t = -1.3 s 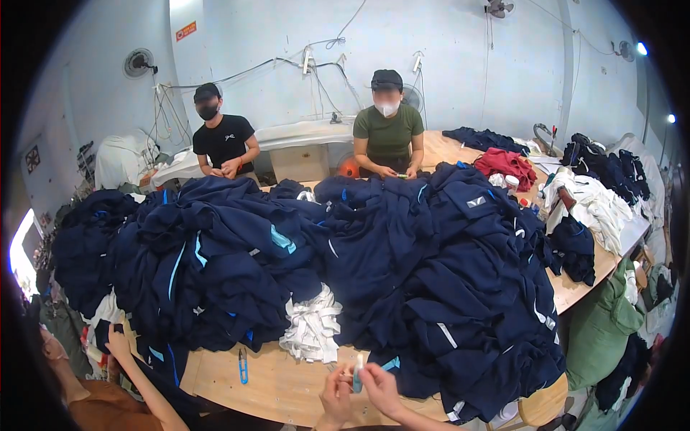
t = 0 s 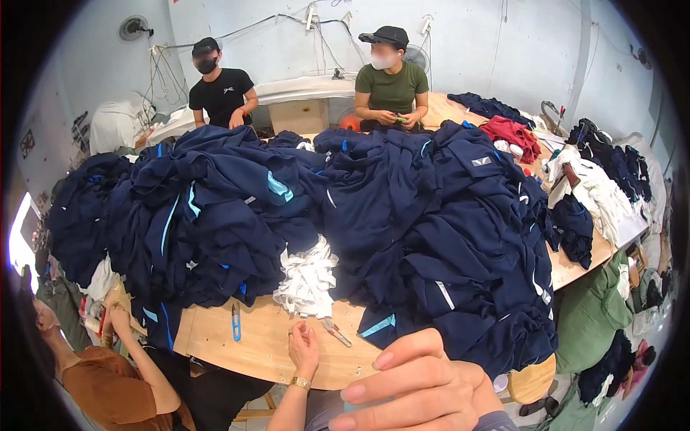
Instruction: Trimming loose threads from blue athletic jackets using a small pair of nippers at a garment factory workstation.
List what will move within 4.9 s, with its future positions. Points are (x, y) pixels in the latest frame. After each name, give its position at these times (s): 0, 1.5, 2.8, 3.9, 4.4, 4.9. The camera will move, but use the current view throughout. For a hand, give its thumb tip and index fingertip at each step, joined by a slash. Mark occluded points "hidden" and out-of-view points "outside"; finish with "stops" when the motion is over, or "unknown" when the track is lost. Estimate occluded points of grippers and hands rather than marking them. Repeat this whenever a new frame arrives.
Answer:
light blue lighter: (354, 406) (368, 415) (379, 373) (398, 361) stops
left hand: (311, 330)/(304, 324) (316, 331)/(308, 323) (340, 351)/(349, 349) (327, 418)/(329, 416) outside outside
right hand: outside outside (380, 369)/(375, 352) (418, 352)/(417, 342) outside outside

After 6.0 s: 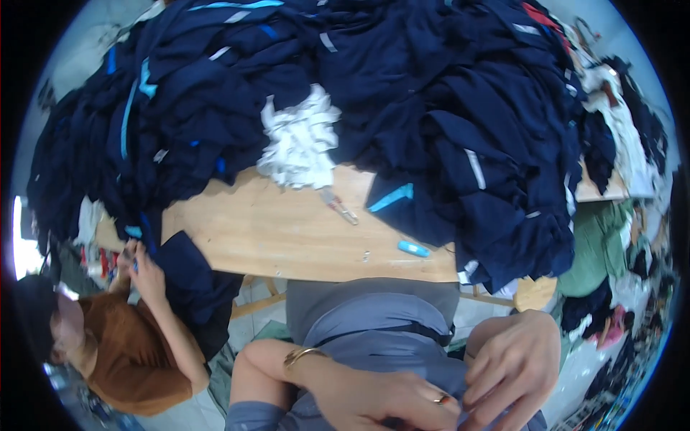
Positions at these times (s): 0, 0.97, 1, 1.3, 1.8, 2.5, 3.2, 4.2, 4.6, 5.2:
light blue lighter: (414, 249) (413, 242) (414, 242) (415, 244) (415, 244) (453, 292) (443, 334) hidden hidden hidden
red-handled metal thread nippers: (339, 207) (339, 207) (339, 207) (339, 207) (339, 207) (339, 207) (339, 207) (339, 207) (329, 198) (354, 219)
left hand: outside outside outside outside (423, 399)/(439, 382) (441, 318)/(439, 312) (438, 332)/(430, 318) (395, 315)/(400, 306) outside outside
right hand: outside (427, 248)/(430, 248) (428, 248)/(431, 247) (453, 253)/(455, 256) (441, 266)/(442, 258) (455, 298)/(450, 294) (435, 336)/(438, 326) (437, 277)/(430, 263) (344, 212)/(337, 193) (362, 225)/(357, 212)

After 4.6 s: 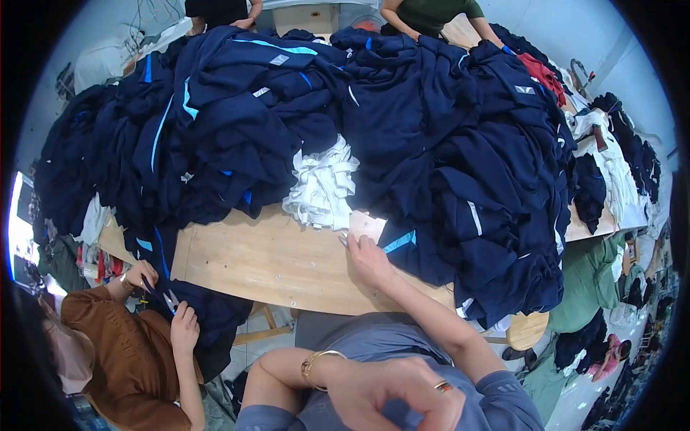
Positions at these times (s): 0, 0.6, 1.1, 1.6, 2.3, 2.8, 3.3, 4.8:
red-handled metal thread nippers: (346, 240) (368, 261) (366, 257) (354, 258) hidden hidden (554, 261) hidden
navy athletic jacket: hidden hidden hidden hidden (503, 285) (503, 285) (504, 277) (376, 259)
right hand: (357, 254)/(352, 236) (373, 267)/(371, 255) (368, 267)/(367, 253) (356, 266)/(352, 252) (351, 250)/(350, 240) (488, 260)/(492, 256) (534, 244)/(539, 247) (458, 280)/(459, 269)

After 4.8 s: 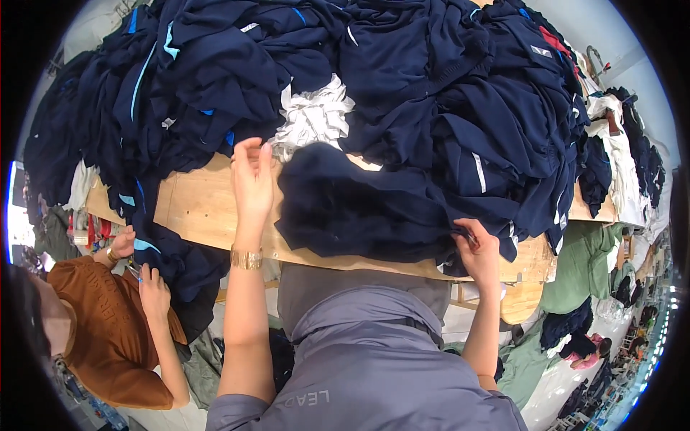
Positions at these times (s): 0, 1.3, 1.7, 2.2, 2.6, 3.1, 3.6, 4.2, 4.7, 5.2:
red-handled metal thread nippers: hidden (416, 220) (427, 200) (386, 243) (406, 217) (414, 229) (402, 212) (399, 218) (431, 208) (397, 254)
navy athletic jacket: (367, 210) (384, 196) (380, 195) stops
left hand: (265, 144)/(263, 147) (357, 195)/(379, 202) (361, 204)/(381, 205) (356, 208)/(369, 221) (362, 202)/(372, 212) (361, 197)/(364, 202) (363, 201)/(378, 199) (374, 203)/(376, 202) (373, 203)/(375, 203) (365, 199)/(373, 195)
right hand: (454, 239)/(457, 228) (394, 207)/(406, 211) (404, 202)/(404, 218) (366, 241)/(374, 237) (383, 208)/(394, 216) (397, 238)/(400, 216) (394, 224)/(410, 208) (397, 229)/(411, 216) (412, 217)/(421, 210) (384, 266)/(391, 245)

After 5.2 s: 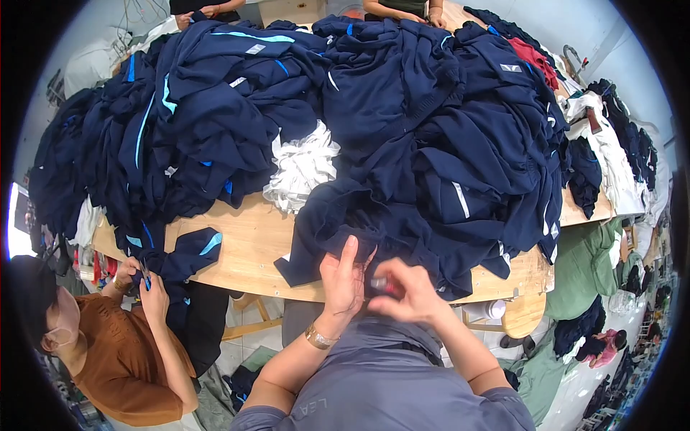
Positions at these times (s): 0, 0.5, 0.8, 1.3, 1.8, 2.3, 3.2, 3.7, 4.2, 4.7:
red-handled metal thread nippers: (385, 286) (386, 251) (387, 249) (370, 307) (385, 252) (386, 253) (386, 252) (387, 251) (380, 283) (379, 267)
left hand: (352, 238)/(359, 233) (357, 242)/(360, 243) (359, 243)/(361, 243) (350, 239)/(363, 241) (348, 242)/(364, 239) (351, 242)/(364, 242) (352, 242)/(360, 246) stops
right hand: (374, 298)/(379, 278) (382, 261)/(397, 249) (383, 259)/(396, 249) (363, 304)/(368, 289) (381, 264)/(396, 252) (380, 264)/(397, 253) (380, 262)/(398, 255) (379, 262)/(397, 254) (365, 290)/(369, 286) (364, 276)/(374, 272)

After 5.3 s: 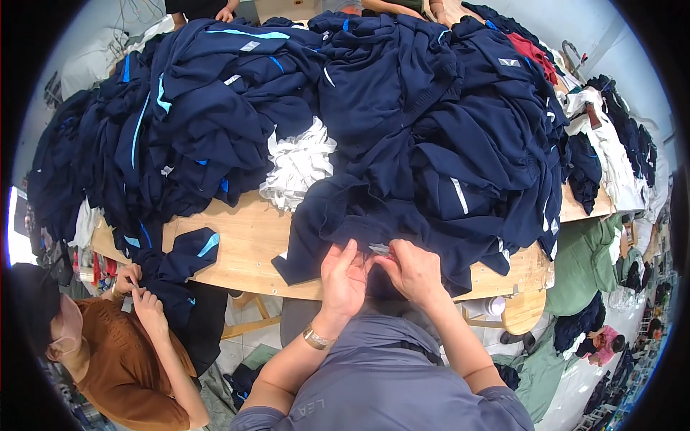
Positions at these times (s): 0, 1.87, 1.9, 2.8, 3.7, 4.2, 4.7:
red-handled metal thread nippers: (381, 250) (381, 252) (381, 251) (385, 249) (395, 254) (382, 271) (381, 253)
right hand: (377, 259)/(392, 251) (375, 263)/(392, 255) (376, 262)/(393, 254) (379, 259)/(397, 252) (380, 258)/(394, 250) (369, 285)/(381, 262) (377, 261)/(393, 251)

